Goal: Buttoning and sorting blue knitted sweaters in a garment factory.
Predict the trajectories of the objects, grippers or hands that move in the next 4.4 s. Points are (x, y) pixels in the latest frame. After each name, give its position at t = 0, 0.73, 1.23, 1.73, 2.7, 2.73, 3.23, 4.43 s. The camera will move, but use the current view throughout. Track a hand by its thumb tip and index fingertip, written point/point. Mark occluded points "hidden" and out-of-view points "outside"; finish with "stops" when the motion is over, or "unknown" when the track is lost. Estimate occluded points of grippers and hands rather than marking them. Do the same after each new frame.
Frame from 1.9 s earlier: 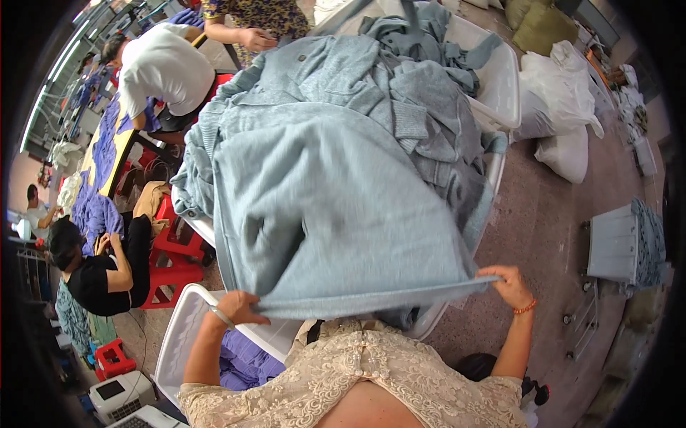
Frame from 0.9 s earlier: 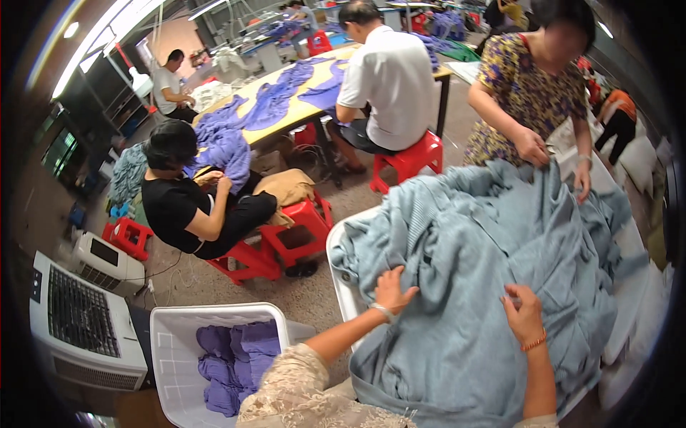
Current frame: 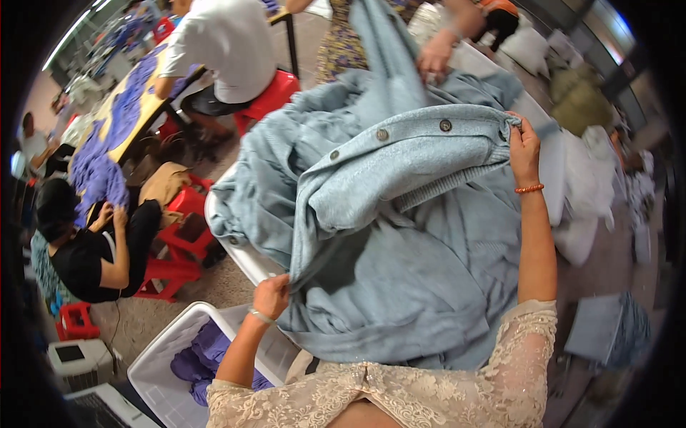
blue knitted cardigan: (397, 214) (424, 257) (419, 272) (396, 272) (396, 278) (396, 278) (402, 270) (404, 278)
small metal thread snips: hidden hidden hidden hidden (344, 345) (344, 343) (349, 331) (361, 321)
left hand: (286, 286)/(287, 284) (337, 219)/(339, 204) (300, 281)/(290, 282) (339, 332)/(335, 318) (338, 348)/(339, 339) (338, 348)/(340, 340) (345, 294)/(345, 290) (351, 321)/(354, 316)
right hand: (510, 127)/(503, 115) (521, 212)/(522, 198) (503, 261)/(502, 251) (446, 311)/(448, 306) (351, 345)/(350, 341) (353, 344)/(352, 341) (357, 334)/(355, 329) (371, 324)/(362, 318)

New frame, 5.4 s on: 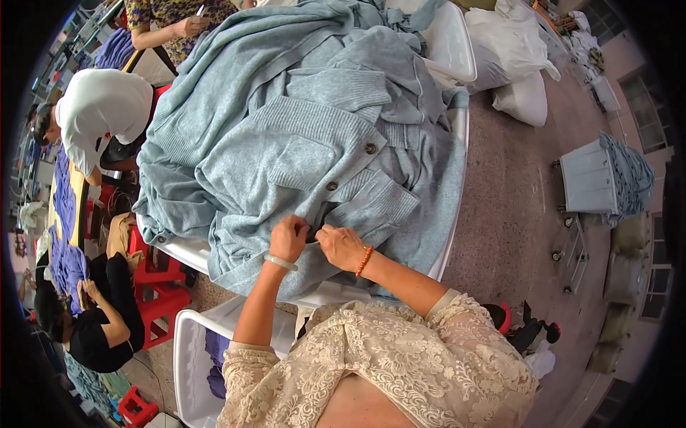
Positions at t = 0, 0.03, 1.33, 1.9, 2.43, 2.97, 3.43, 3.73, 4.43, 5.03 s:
blue knitted cardigan: (305, 193) (304, 192) (302, 180) (309, 191) (310, 176) (308, 176) (310, 191) (307, 184) (321, 189) (299, 186)
small metal thread snips: (314, 243) (312, 244) (306, 233) (330, 226) (335, 220) (340, 214) (339, 215) (334, 214) (386, 197) (379, 195)
left hand: (305, 228)/(303, 226) (306, 229)/(304, 228) (301, 235)/(301, 234) (298, 219)/(300, 214) (318, 189)/(318, 184) (336, 203)/(336, 206) (331, 219)/(334, 212) (327, 217)/(332, 211) (353, 191)/(348, 182) (379, 177)/(376, 180)
right hand: (324, 239)/(325, 240) (323, 239)/(324, 240) (322, 237)/(315, 234) (345, 233)/(350, 228) (357, 216)/(359, 213) (345, 218)/(346, 206) (347, 221)/(346, 217) (349, 218)/(342, 214) (394, 202)/(396, 198) (387, 192)/(386, 185)

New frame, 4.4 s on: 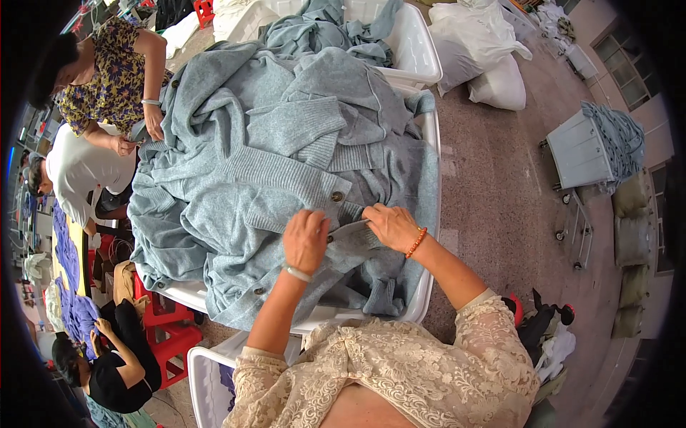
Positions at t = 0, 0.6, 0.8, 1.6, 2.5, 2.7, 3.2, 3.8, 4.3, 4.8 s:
blue knitted cardigan: (295, 225) (276, 224) (271, 230) (275, 247) (268, 286) (266, 285) (325, 25) hidden hidden hidden
blue knitted cardigan: hidden hidden hidden (292, 128) (292, 128) (292, 128) (292, 128) (341, 134) (352, 224) (300, 232)
small metal thread snips: (361, 221) (353, 221) (356, 221) (342, 232) hidden hidden hidden hidden hidden hidden
left hand: (326, 221)/(320, 214) (351, 203)/(350, 205) (357, 203)/(357, 207) (336, 233)/(339, 228) (351, 327)/(346, 296) (324, 325)/(306, 298) (315, 299)/(304, 277) (315, 293)/(307, 278) (271, 258)/(269, 248) (165, 261)/(145, 253)
right hand: (370, 224)/(372, 220) (360, 217)/(358, 210) (364, 219)/(356, 200) (357, 231)/(350, 228) (331, 307)/(304, 273) (323, 312)/(300, 292) outside (374, 139)/(374, 137) (353, 275)/(355, 270) (398, 195)/(412, 199)

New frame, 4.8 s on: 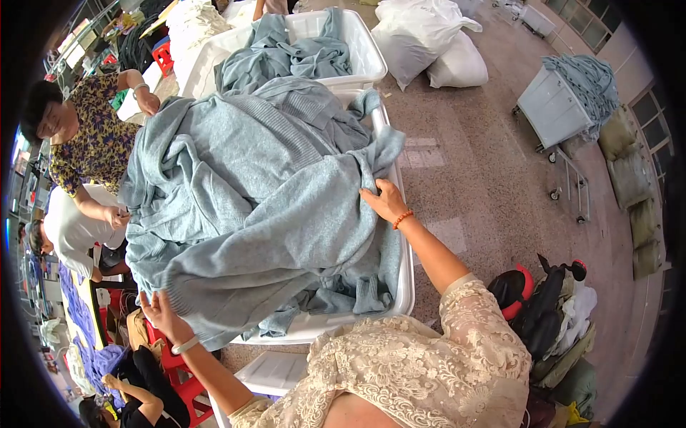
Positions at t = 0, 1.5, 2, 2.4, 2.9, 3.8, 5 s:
blue knitted cardigan: (279, 246) (378, 152) (279, 195) (280, 225) (276, 212) (279, 191) (285, 209)
left hand: (163, 290)/(146, 287) (154, 28)/outside (311, 303)/(305, 279) (224, 337)/(219, 330) (256, 288)/(243, 267) (191, 223)/(177, 218) (225, 226)/(216, 214)
right hand: (363, 193)/(378, 193) (445, 170)/(450, 154) (323, 299)/(310, 284) (408, 232)/(400, 221) (352, 199)/(358, 187) (316, 91)/(329, 81) (307, 128)/(303, 123)

